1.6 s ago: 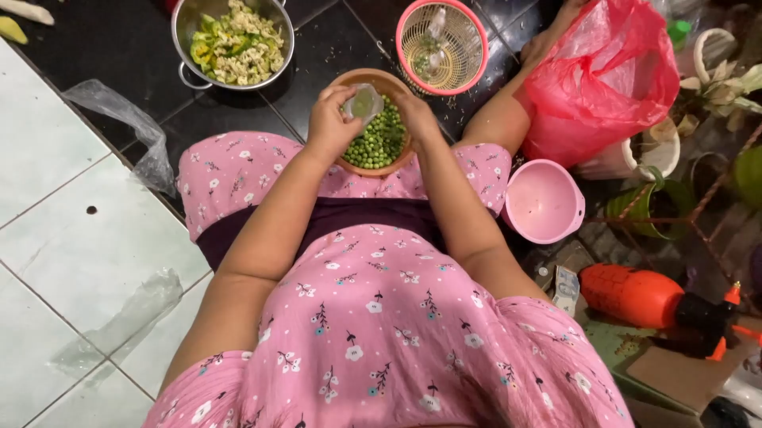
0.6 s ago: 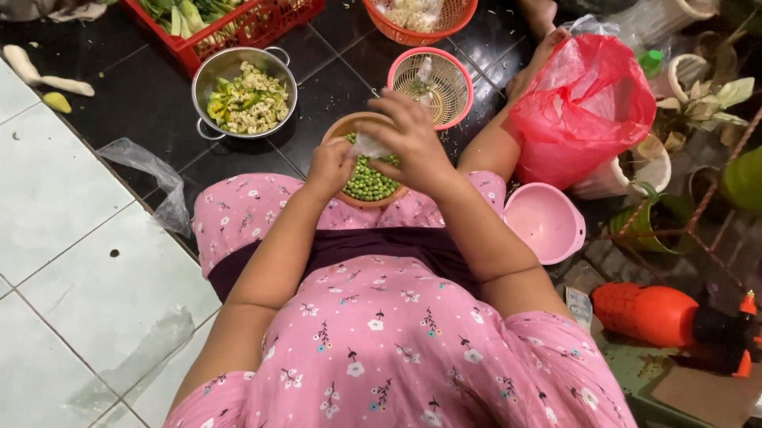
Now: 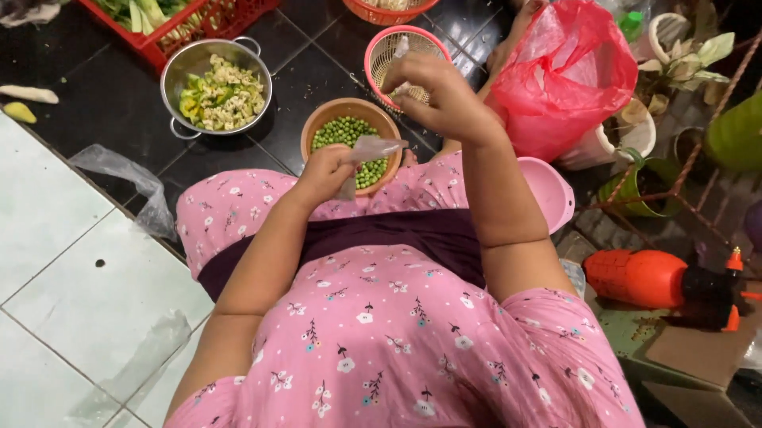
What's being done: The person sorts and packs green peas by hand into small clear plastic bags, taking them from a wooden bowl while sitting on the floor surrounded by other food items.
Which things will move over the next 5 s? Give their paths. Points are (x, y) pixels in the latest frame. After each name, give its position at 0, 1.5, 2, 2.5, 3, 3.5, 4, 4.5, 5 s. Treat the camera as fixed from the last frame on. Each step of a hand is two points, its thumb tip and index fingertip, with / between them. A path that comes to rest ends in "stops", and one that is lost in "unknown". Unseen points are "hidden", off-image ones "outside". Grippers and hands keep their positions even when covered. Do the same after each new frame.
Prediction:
small clear plastic bag: (363, 155) (335, 139) (332, 131) (336, 133) (341, 133) (350, 184) (335, 182) (347, 169) (327, 164)
left hand: (348, 169)/(357, 169) (329, 108)/(325, 109) (321, 93)/(315, 100) (326, 98)/(316, 98) (365, 159)/(361, 144) (356, 189)/(359, 192) (328, 194)/(331, 195) (335, 190)/(333, 196) (320, 139)/(314, 138)
right hand: (404, 106)/(390, 92) (348, 142)/(348, 107) (352, 115)/(350, 111) (361, 121)/(360, 115) (338, 129)/(341, 127) (347, 155)/(332, 149) (377, 160)/(382, 156) (382, 128)/(377, 123) (328, 167)/(330, 165)

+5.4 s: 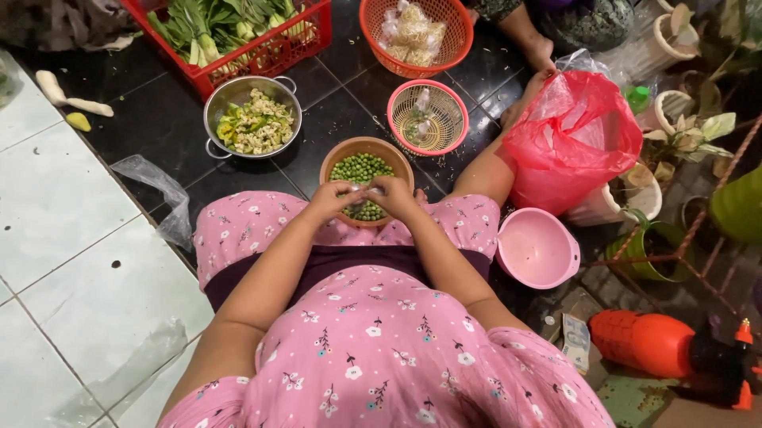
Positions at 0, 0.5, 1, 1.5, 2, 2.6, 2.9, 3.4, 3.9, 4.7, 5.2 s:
small clear plastic bag: (361, 196) (363, 213) (379, 168) (374, 176) (371, 174) (367, 178) (361, 189) (366, 191) (363, 201) (363, 206) (400, 190)
left hand: (367, 194)/(362, 197) (354, 198)/(364, 205) (377, 227)/(364, 202) (376, 246)/(372, 209) (383, 246)/(374, 194) (378, 248)/(372, 191) (363, 231)/(364, 184) (377, 237)/(371, 189) (375, 236)/(366, 199) (360, 228)/(356, 199) (359, 221)/(354, 208)
right hand: (367, 198)/(370, 192) (371, 204)/(372, 191) (357, 194)/(364, 189) (367, 199)/(369, 192) (367, 186)/(366, 179) (369, 184)/(364, 180) (358, 203)/(355, 176) (353, 203)/(357, 182) (358, 217)/(361, 185) (368, 213)/(366, 195) (398, 181)/(400, 175)

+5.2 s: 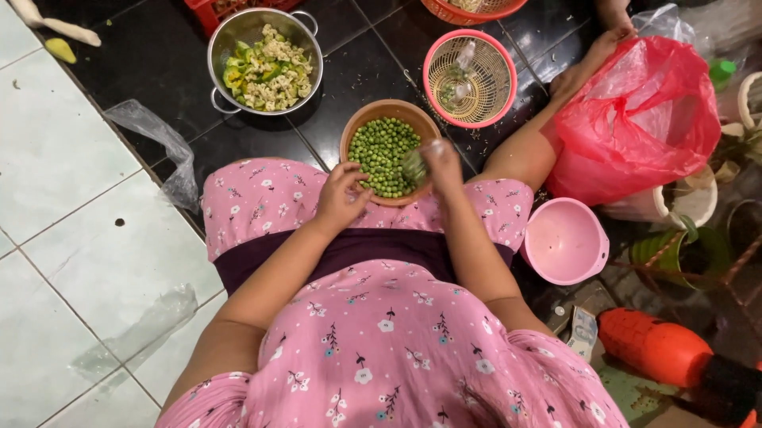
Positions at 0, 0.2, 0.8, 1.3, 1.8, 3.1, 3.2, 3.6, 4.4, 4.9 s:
small clear plastic bag: (420, 162) (467, 87) stops
small clear plastic bag: (163, 140) (163, 140) (162, 138) (165, 139) (344, 199) (355, 115) (354, 117) (343, 122) (340, 132) (359, 128)
left hand: (372, 193)/(368, 178) (367, 190)/(365, 178) (186, 184)/(154, 173) (161, 151)/(157, 150) (311, 200)/(312, 200) (364, 174)/(363, 171) (358, 178)/(360, 174) (348, 175)/(348, 167) (327, 160)/(331, 159) (345, 161)/(356, 142)
right hand: (420, 151)/(422, 144) (494, 105)/(516, 108) (374, 176)/(383, 153) (377, 173)/(383, 160) (405, 145)/(374, 135) (363, 181)/(365, 164) (363, 182)/(364, 167) (354, 192)/(351, 171) (360, 182)/(369, 165) (374, 168)/(372, 156)

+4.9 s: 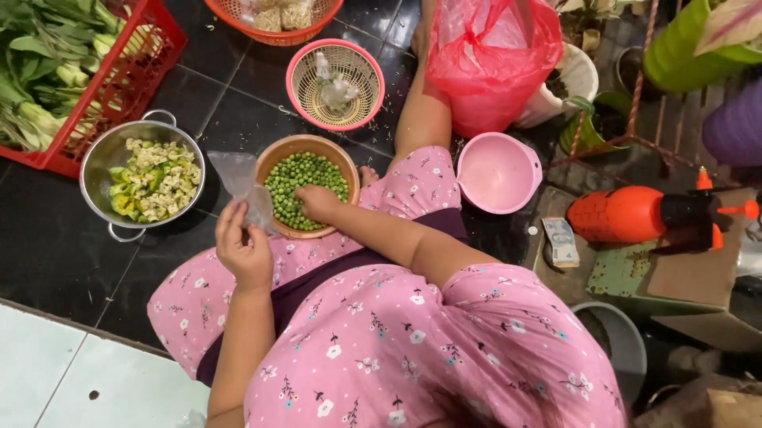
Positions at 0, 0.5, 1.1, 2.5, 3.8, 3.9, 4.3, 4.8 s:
small clear plastic bag: (244, 188) (283, 181) (302, 181) (260, 181) (270, 181) (275, 179) (279, 183) (283, 188)
handful of green peas: hidden (320, 150) (305, 153) hidden hidden hidden hidden hidden
handful of green peas: hidden hidden hidden hidden (326, 134) (315, 124) (287, 150) hidden
left hand: (251, 224)/(246, 203) (275, 217)/(271, 187) (298, 196)/(294, 168) (259, 203)/(243, 163) (264, 198)/(258, 165) (267, 197)/(261, 165) (274, 197)/(271, 163) (277, 198)/(272, 166)
right hand: (303, 204)/(296, 193) (314, 127)/(311, 132) (303, 123)/(301, 129) (300, 217)/(295, 185) (329, 102)/(317, 118) (320, 89)/(304, 106) (284, 112)/(276, 124) (288, 130)/(284, 137)

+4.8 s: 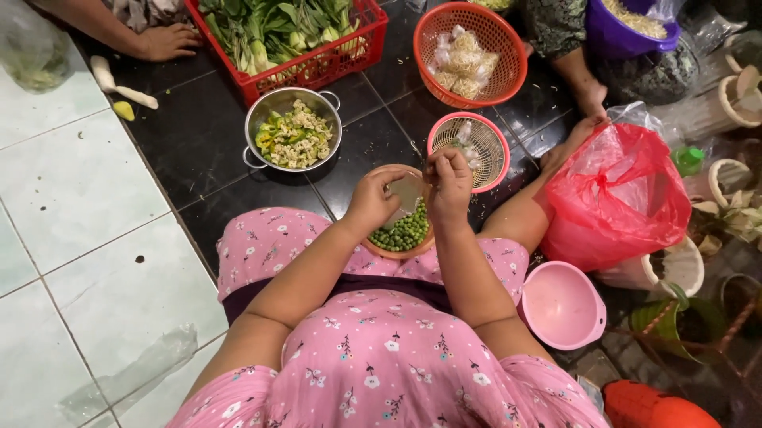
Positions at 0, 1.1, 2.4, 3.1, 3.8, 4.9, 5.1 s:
small clear plastic bag: (404, 195) (414, 205) (398, 231) (402, 217) (372, 205) (396, 226) (403, 240)
left hand: (395, 199)/(407, 175) (412, 236)/(400, 174) (401, 246)/(396, 249) (382, 228)/(379, 227) (372, 183)/(368, 182) (375, 200)/(400, 218) (377, 211)/(404, 234)
right hand: (443, 155)/(434, 159) (402, 203)/(394, 193) (419, 210)/(417, 208) (440, 212)/(445, 208) (368, 220)/(372, 214) (402, 216)/(403, 204) (406, 222)/(403, 212)

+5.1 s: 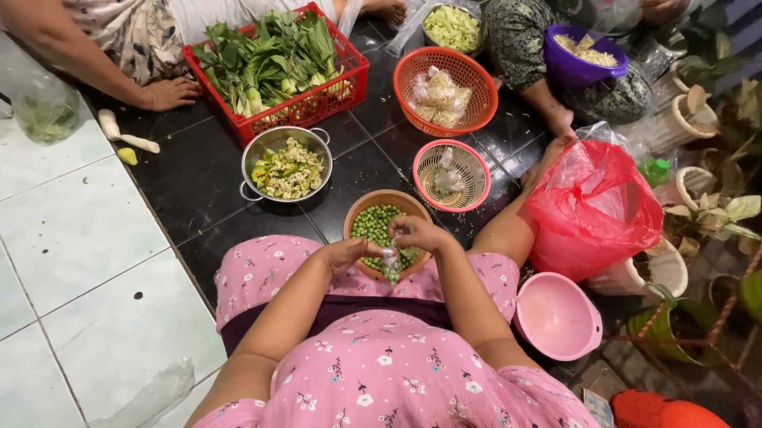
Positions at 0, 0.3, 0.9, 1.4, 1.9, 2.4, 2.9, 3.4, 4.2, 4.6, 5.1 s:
small clear plastic bag: (391, 263) (390, 255) (387, 222) (386, 218) (375, 224) (384, 234) (383, 239) (380, 232) (432, 181) stops
left hand: (363, 235)/(392, 257) (336, 230)/(391, 246) (381, 243)/(382, 243) (394, 276)/(381, 253) (397, 276)/(384, 243) (395, 274)/(388, 236) (390, 270)/(388, 236) (390, 268)/(386, 234) (369, 249)/(365, 241) (369, 251)/(365, 243) (363, 243)/(345, 225)
right hand: (393, 245)/(389, 236) (396, 231)/(393, 230) (381, 224)/(386, 210) (379, 242)/(384, 235) (382, 232)/(381, 230) (388, 228)/(383, 222) (376, 250)/(371, 221) (365, 243)/(370, 223) (429, 191)/(451, 184) (370, 251)/(383, 227) (384, 239)/(397, 216)

